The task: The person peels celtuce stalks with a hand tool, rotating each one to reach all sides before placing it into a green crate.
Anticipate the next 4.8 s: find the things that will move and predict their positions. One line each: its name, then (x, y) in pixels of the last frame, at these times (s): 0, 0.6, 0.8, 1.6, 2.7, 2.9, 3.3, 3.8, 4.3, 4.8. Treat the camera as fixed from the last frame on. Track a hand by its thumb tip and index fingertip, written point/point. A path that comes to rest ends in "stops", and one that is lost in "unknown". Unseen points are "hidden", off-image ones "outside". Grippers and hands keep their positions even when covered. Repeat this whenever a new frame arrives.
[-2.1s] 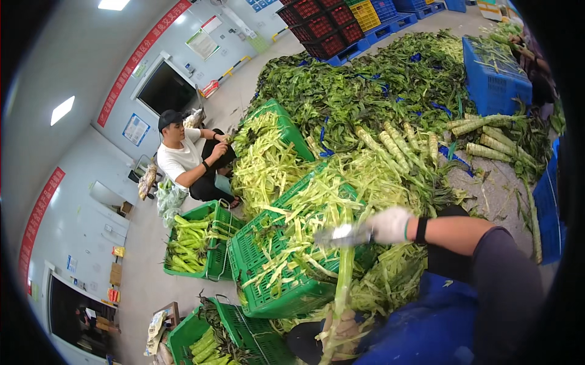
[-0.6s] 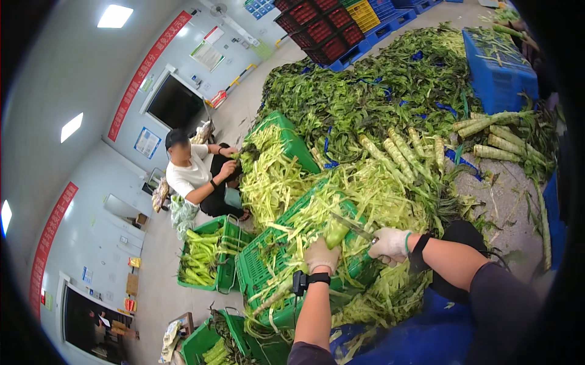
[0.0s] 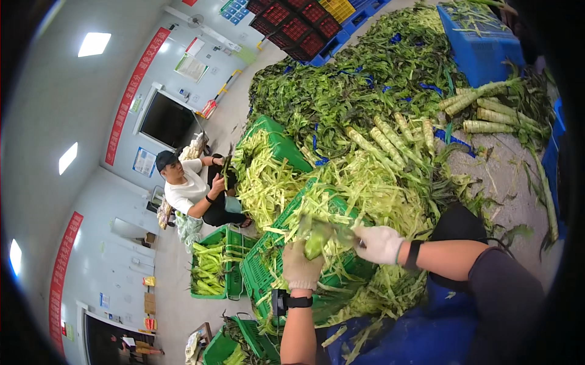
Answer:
metal peeling knife: (333, 232) (365, 192) (366, 193) (354, 265) (349, 195) (355, 244) (363, 266) (359, 251) (347, 211) (347, 199)
green celtuce stalk: (309, 255) (319, 251) (330, 248) (358, 273) (363, 257) (363, 257) (361, 267) (369, 263) (368, 268) (365, 269)
left hand: (321, 252)/(305, 243) (353, 265)/(360, 254) (350, 282)/(353, 268) (385, 318)/(383, 309) (386, 311)/(387, 304) (389, 309)/(387, 303) (374, 314)/(388, 305) (377, 308)/(398, 297) (380, 309)/(395, 308) (370, 307)/(391, 304)
right hand: (361, 245)/(365, 241) (376, 219)/(380, 215) (382, 220)/(386, 215) (379, 236)/(374, 239) (378, 184)/(373, 184) (383, 218)/(378, 220) (387, 234)/(382, 236) (383, 226)/(377, 226) (377, 200)/(372, 199) (377, 196)/(370, 195)

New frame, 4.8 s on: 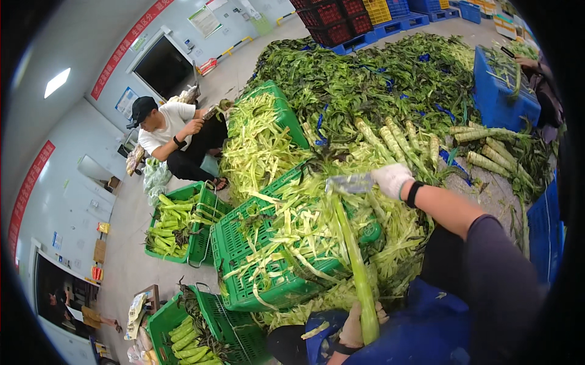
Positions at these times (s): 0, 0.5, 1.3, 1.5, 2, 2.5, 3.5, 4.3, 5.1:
metal peeling knife: (351, 183) (350, 236) (349, 228) (346, 233) (346, 195) (378, 142) (337, 255) (333, 295) (388, 189)
green celtuce stalk: (356, 260) (355, 264) (357, 263) (355, 265) (356, 262) (345, 261) (344, 274) (332, 277) (254, 331)
left hand: (354, 302)/(376, 302) (356, 299)/(373, 304) (356, 299)/(370, 297) (349, 300)/(371, 300) (351, 298)/(374, 299) (356, 312)/(354, 301) (347, 314)/(354, 303) (315, 312)/(339, 297) (244, 362)/(249, 344)
right hand: (383, 188)/(375, 185) (385, 218)/(378, 220) (384, 218)/(379, 217) (381, 218)/(374, 219) (377, 187)/(372, 186) (375, 171)/(380, 174) (376, 243)/(368, 238) (370, 283)/(370, 274) (388, 206)/(389, 193)

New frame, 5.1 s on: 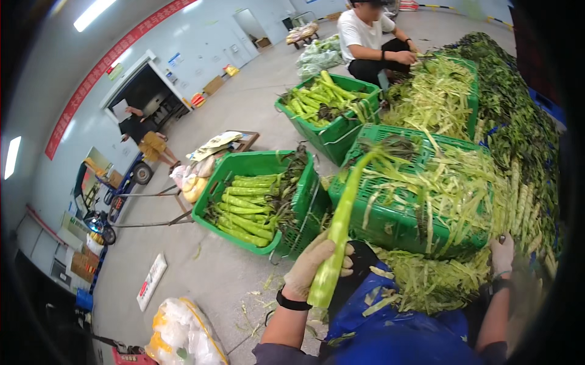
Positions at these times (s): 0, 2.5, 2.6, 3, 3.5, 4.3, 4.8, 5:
metal peeling knife: (502, 228) hidden hidden hidden (418, 260) (474, 205) (489, 192) (456, 220)
green celtuce stalk: (339, 228) (249, 213) stops
pale thick celtuce stalk: hidden hidden hidden (524, 183) (450, 215) (430, 263) (440, 247) (439, 245)
left hand: (332, 244)/(344, 232) (468, 248)/(468, 229) (471, 257)/(472, 240) (471, 253)/(471, 241) (434, 239)/(447, 241) (403, 307)/(413, 294) (408, 303)/(412, 292) (403, 301)/(412, 291)

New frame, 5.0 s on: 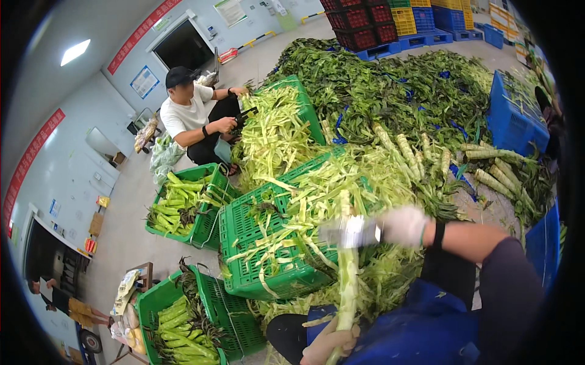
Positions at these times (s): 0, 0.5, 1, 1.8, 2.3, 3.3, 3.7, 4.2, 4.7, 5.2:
metal peeling knife: (351, 233) (341, 298) (343, 249) (341, 257) (370, 200) (361, 229) (386, 190) (374, 197) (335, 280) (380, 199)
pale thick celtuce stalk: (348, 269) (350, 282) (349, 283) (350, 286) (348, 278) (354, 286) (359, 280) (352, 283) stops
left hand: (354, 334)/(358, 317) (352, 346)/(353, 323) (352, 343)/(348, 317) (352, 343)/(355, 325) (349, 322)/(355, 312) (354, 328)/(359, 321) (361, 329)/(364, 324) (353, 327)/(361, 320) (342, 324)/(358, 327) (347, 313)/(355, 303)
right hand: (393, 230)/(384, 228) (386, 245)/(379, 246) (387, 237)/(381, 237) (389, 238)/(382, 237) (397, 224)/(394, 219) (390, 247)/(384, 247) (402, 208)/(402, 209) (405, 212)/(399, 210) (383, 248)/(373, 245) (397, 228)/(399, 222)

